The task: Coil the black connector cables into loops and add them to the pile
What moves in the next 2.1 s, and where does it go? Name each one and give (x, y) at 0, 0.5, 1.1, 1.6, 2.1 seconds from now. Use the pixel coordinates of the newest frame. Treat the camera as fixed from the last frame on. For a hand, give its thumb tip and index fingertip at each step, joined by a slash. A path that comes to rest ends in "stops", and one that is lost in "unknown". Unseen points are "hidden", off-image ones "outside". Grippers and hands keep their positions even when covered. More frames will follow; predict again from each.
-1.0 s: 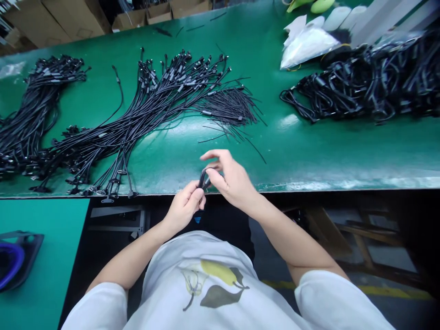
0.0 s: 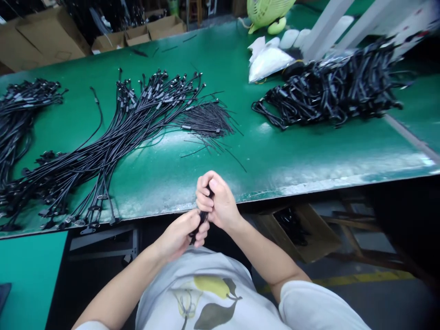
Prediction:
coiled black connector cable: (203, 214) (208, 197) (271, 104) hidden hidden
left hand: (202, 215)/(210, 222) (204, 206)/(204, 207) (172, 204)/(178, 191) (84, 175)/(87, 170) (68, 169)/(76, 163)
right hand: (208, 178)/(205, 186) (216, 186)/(201, 185) (262, 111)/(267, 120) (175, 141)/(173, 134) (132, 147)/(133, 147)

